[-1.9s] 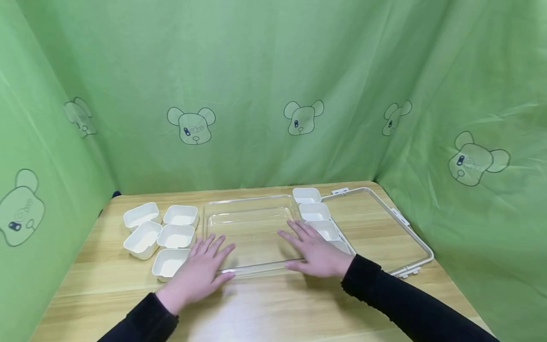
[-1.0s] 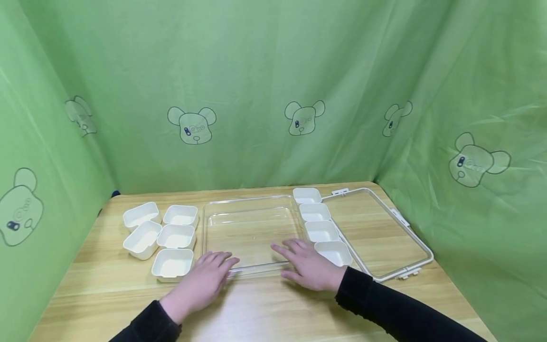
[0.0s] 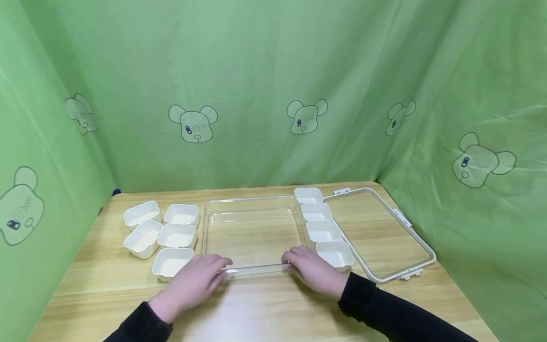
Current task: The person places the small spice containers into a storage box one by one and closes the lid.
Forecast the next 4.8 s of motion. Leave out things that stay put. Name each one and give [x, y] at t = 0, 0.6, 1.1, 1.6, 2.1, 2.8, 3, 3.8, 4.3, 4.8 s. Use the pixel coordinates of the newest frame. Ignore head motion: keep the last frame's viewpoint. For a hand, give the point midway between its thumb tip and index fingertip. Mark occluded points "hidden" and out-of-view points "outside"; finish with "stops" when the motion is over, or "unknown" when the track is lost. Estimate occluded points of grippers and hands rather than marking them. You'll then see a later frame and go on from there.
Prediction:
small white plastic container: [173, 263] [173, 263] [177, 262] [176, 263] [177, 262] [176, 248] [181, 239] [212, 221] [221, 218] [223, 221]
left hand: [243, 266] [200, 270] [198, 275] [198, 275] [197, 274] [194, 259] [200, 249] [232, 229] [241, 225] [243, 227]

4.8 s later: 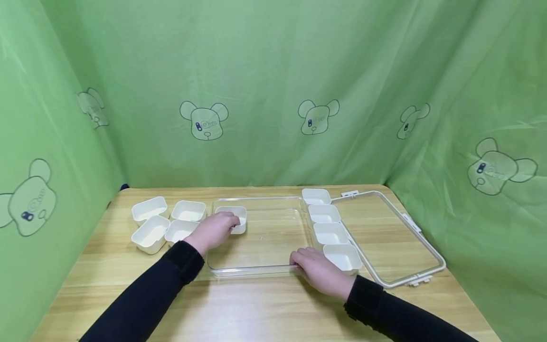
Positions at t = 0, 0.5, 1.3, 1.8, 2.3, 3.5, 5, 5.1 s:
left hand: [250, 226] [247, 225] [245, 220] [245, 219] [247, 218] [220, 224] [204, 244] [204, 244]

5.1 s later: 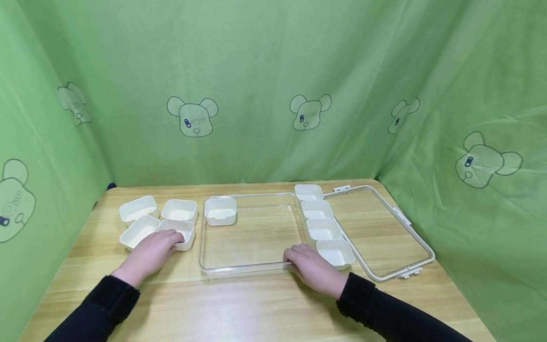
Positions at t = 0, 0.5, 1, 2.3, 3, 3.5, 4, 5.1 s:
small white plastic container: [176, 235] [175, 236] [175, 238] [189, 220] [210, 221] [218, 224] [220, 230] [220, 233]
left hand: [195, 244] [195, 245] [196, 245] [211, 227] [231, 229] [238, 233] [240, 236] [241, 239]

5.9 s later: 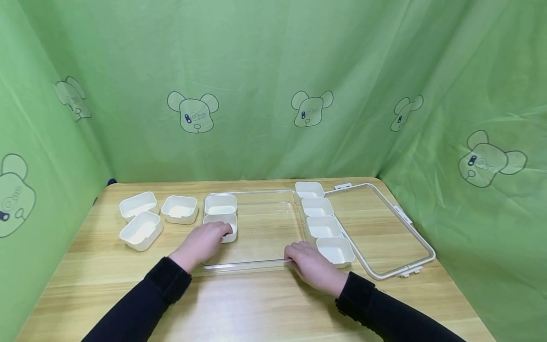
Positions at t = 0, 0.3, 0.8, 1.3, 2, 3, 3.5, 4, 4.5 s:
left hand: [241, 235] [241, 235] [241, 236] [243, 231] [203, 216] [174, 224] stops

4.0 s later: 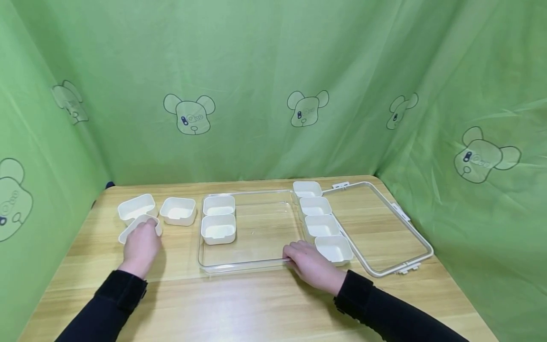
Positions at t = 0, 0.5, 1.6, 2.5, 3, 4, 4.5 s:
small white plastic container: [140, 232] [141, 233] [164, 227] [197, 232] [210, 237] [216, 248] [217, 249]
left hand: [171, 230] [170, 227] [193, 227] [222, 237] [235, 244] [238, 255] [235, 255]

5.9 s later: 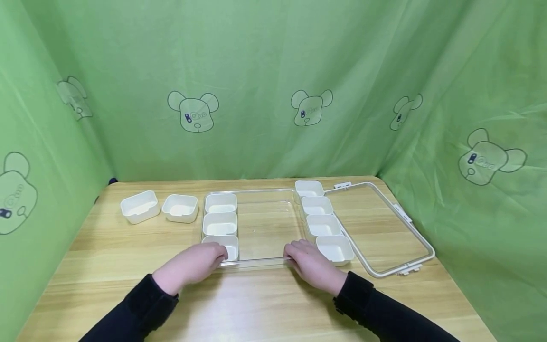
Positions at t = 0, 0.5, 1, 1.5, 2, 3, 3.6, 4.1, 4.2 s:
left hand: [239, 257] [240, 256] [239, 249] [229, 228] [210, 213] [204, 216] [202, 219] stops

